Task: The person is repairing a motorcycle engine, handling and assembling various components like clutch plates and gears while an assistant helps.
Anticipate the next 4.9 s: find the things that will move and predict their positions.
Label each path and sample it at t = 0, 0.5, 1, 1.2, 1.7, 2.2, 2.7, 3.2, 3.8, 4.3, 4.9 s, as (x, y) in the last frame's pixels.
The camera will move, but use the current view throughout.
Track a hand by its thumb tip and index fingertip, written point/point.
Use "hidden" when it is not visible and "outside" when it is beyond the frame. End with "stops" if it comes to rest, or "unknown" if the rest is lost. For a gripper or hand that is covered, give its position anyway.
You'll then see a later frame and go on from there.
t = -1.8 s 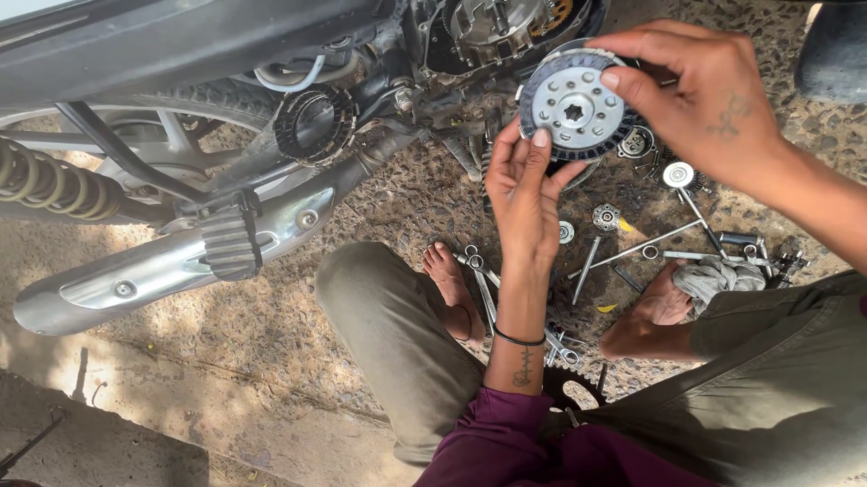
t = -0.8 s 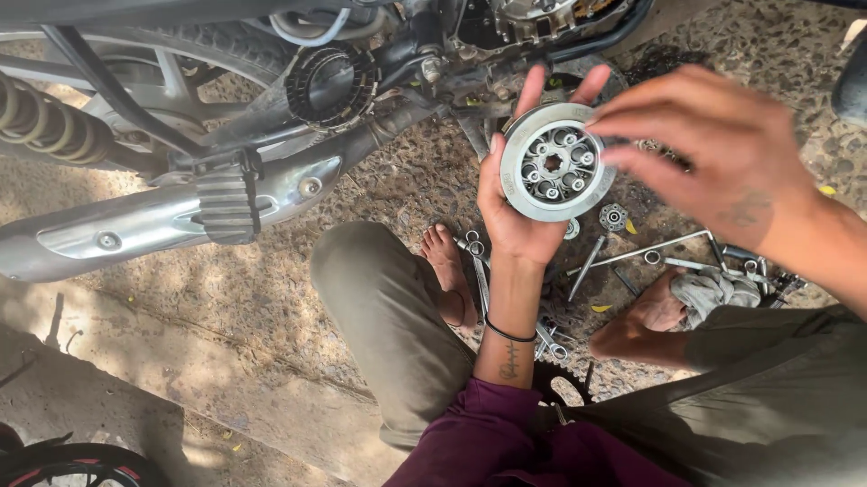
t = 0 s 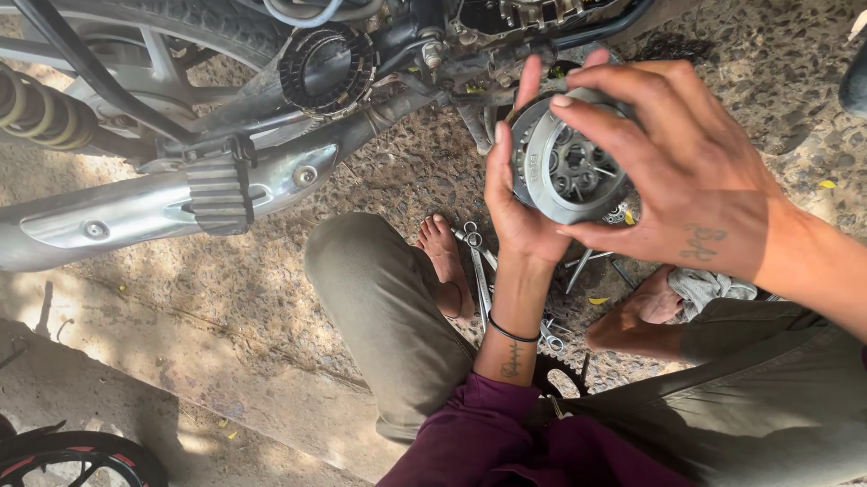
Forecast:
silver splined clutch hub: (574, 160) (576, 163) (577, 162) (578, 163) (576, 164) (581, 159) (585, 155) (577, 159) (592, 152) (569, 167) (565, 168)
perforated silver clutch pressure plate: hidden hidden hidden hidden hidden (520, 157) (520, 150) (522, 140) (525, 149) hidden hidden
dark clutch friction ring: (523, 135) (524, 129) (531, 122) (534, 123) (528, 121) (515, 128) (509, 128) (516, 126) (509, 125) (533, 110) (528, 111)
left hand: (498, 124)/(535, 64) (496, 128)/(518, 63) (507, 126)/(537, 62) (521, 121)/(558, 64) (513, 124)/(540, 58) (504, 144)/(511, 70) (508, 156)/(494, 83) (515, 155)/(507, 91) (502, 150)/(494, 81) (514, 124)/(542, 64) (517, 125)/(550, 66)
right hand: (585, 227)/(563, 103) (590, 233)/(554, 114) (592, 232)/(563, 107) (594, 232)/(562, 108) (597, 235)/(559, 111) (575, 229)/(569, 100) (558, 236)/(585, 91) (552, 232)/(581, 97) (565, 225)/(597, 80) (578, 233)/(567, 98) (578, 235)/(558, 107)

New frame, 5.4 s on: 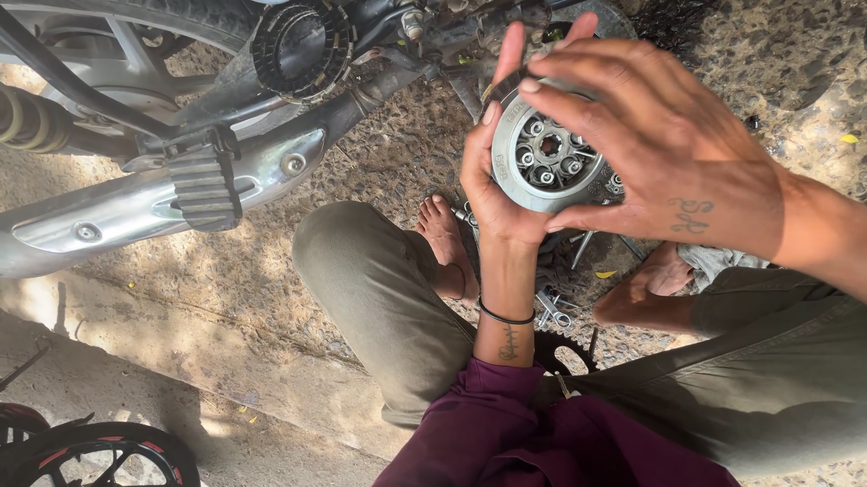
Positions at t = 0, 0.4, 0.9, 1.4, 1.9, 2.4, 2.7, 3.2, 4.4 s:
silver splined clutch hub: (549, 147) (543, 153) (541, 144) (546, 151) (595, 99) (560, 140) (554, 140) (540, 153) (556, 146)
dark clutch friction ring: (508, 89) (502, 89) (504, 82) (508, 87) (494, 130) (481, 128) (486, 113) (511, 90) (511, 107)
left hand: (493, 108)/(522, 34) (475, 126)/(504, 40) (478, 116)/(504, 38) (483, 117)/(509, 45) (465, 134)/(456, 55) (484, 158)/(458, 84) (496, 150)/(477, 81) (455, 133)/(476, 75) (504, 122)/(508, 48)
right hand: (570, 236)/(534, 91) (575, 241)/(528, 114) (573, 238)/(532, 102) (569, 221)/(531, 118) (586, 183)/(617, 28) (566, 217)/(575, 66) (552, 225)/(549, 81) (597, 115)/(602, 51) (565, 219)/(529, 116)

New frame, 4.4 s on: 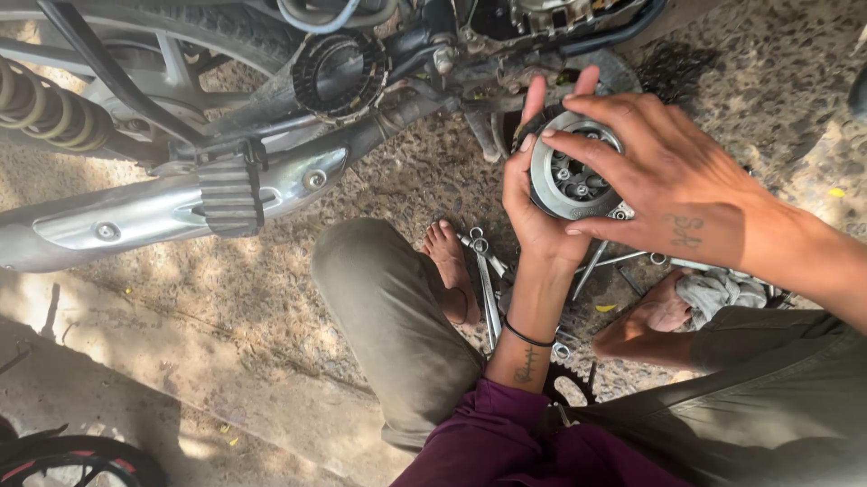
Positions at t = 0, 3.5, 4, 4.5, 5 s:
silver splined clutch hub: (577, 166) (668, 120) (631, 140) (619, 137) (611, 135)
dark clutch friction ring: (536, 129) hidden (576, 116) (578, 105) (587, 80)
left hand: (530, 141)/(536, 75) (634, 70)/(640, 39) (575, 99)/(583, 41) (551, 98)/(575, 37) (537, 106)/(573, 39)
right hand: (581, 236)/(555, 137) (696, 153)/(667, 74) (637, 205)/(607, 112) (624, 210)/(582, 129) (652, 129)/(647, 35)

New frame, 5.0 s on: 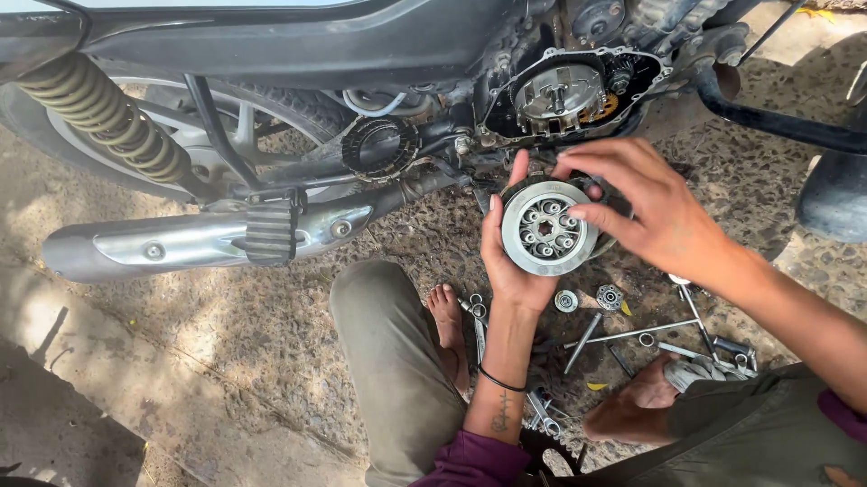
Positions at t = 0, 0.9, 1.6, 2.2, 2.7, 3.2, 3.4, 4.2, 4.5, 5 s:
perforated silver clutch pressure plate: hidden (614, 156) (665, 136) (617, 244) (637, 304) (618, 310) (634, 298) stops
dark clutch friction ring: (528, 187) (540, 216) (582, 349) (579, 352) (589, 339) stops
geared metal clutch basket: (559, 96) (559, 96) (559, 96) (559, 96) (559, 96) (564, 97) (569, 93) (565, 104) (573, 118) (663, 228)
left hand: (492, 199)/(523, 155) (514, 194)/(523, 165) (585, 338)/(592, 333) (592, 331)/(600, 324) (596, 271)/(622, 236) (539, 122)/(517, 126) (531, 113)/(519, 121) (538, 120)/(529, 127) (530, 141)/(518, 128) (615, 222)/(594, 226)
right hand: (573, 228)/(567, 163) (651, 133)/(608, 133) (666, 140)/(648, 118) (622, 258)/(604, 222) (637, 317)/(618, 291) (612, 310)/(606, 280) (647, 269)/(661, 264) (597, 97)/(609, 97) (604, 124)/(614, 115) (678, 218)/(692, 205)

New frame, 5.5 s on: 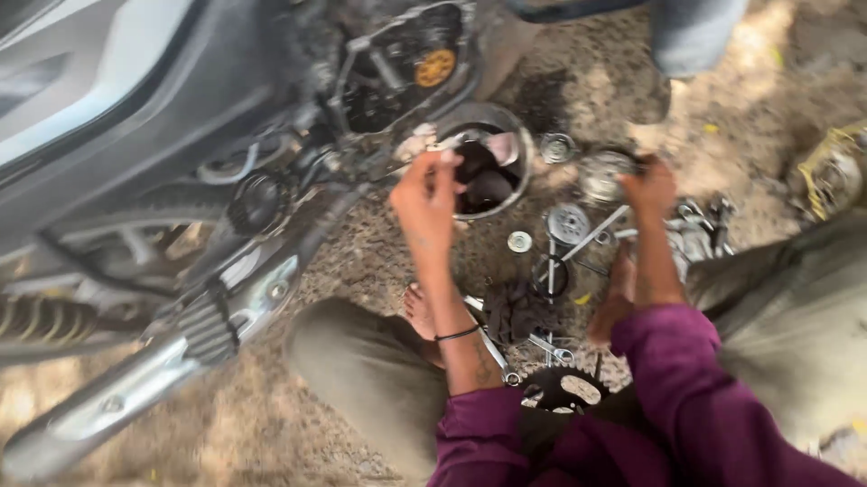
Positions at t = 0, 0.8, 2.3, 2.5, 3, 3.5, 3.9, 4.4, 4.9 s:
small round metal cover with three bolt ears: (557, 147) (557, 147) (527, 94) (534, 110) (506, 134) (445, 187) (372, 202) (377, 214) (372, 219)
dark grey rag: (513, 310) (513, 310) (513, 310) (513, 310) (513, 310) (513, 310) (502, 301) (505, 302) (394, 237)
left hand: (448, 157)/(452, 156) (473, 164)/(469, 157) (387, 162)/(387, 151) (384, 175)/(386, 166) (378, 196)/(376, 185) (449, 177)/(460, 136) (357, 181)/(382, 147) (355, 192)/(388, 162) (352, 189)/(382, 153)
right hand: (614, 176)/(642, 158) (616, 178)/(620, 172) (530, 116)/(535, 74) (522, 125)/(543, 83) (516, 160)/(526, 129) (459, 191)/(493, 136) (504, 268)/(505, 251) (491, 270)/(501, 258) (370, 199)/(371, 184)

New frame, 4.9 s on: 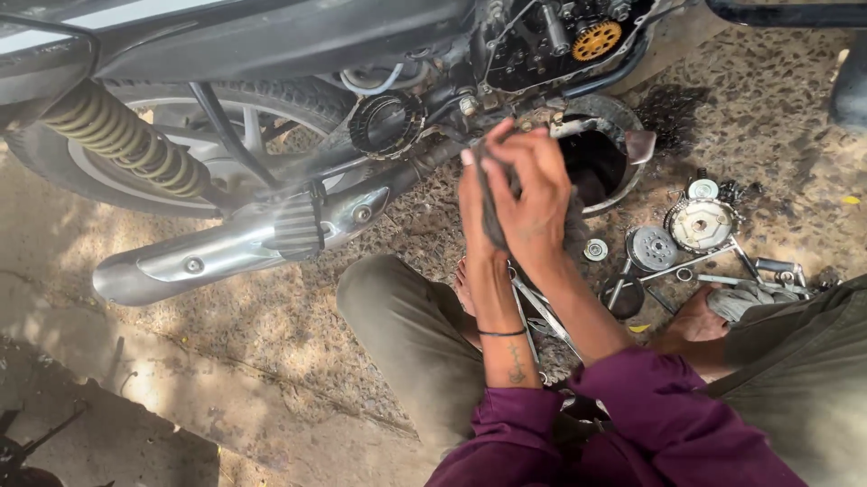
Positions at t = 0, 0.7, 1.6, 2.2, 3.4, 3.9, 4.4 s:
small round metal cover with three bolt ears: (499, 182) (494, 187) (511, 212) (520, 210) (534, 209) (530, 200) (530, 202)
dark grey rag: (499, 210) hidden (569, 269) (566, 273) (565, 275) (573, 265) (561, 260)
left hand: (472, 149)/(511, 124) (459, 145)/(506, 119) (454, 183)/(523, 187) (474, 180)/(539, 175) (495, 170)/(563, 181) (468, 164)/(548, 157) (480, 174)/(561, 155)
right hand: (488, 165)/(497, 150) (486, 165)/(480, 145) (547, 217)/(577, 199) (550, 212)/(568, 191) (556, 214)/(581, 197) (584, 193)/(588, 192) (546, 215)/(549, 181)

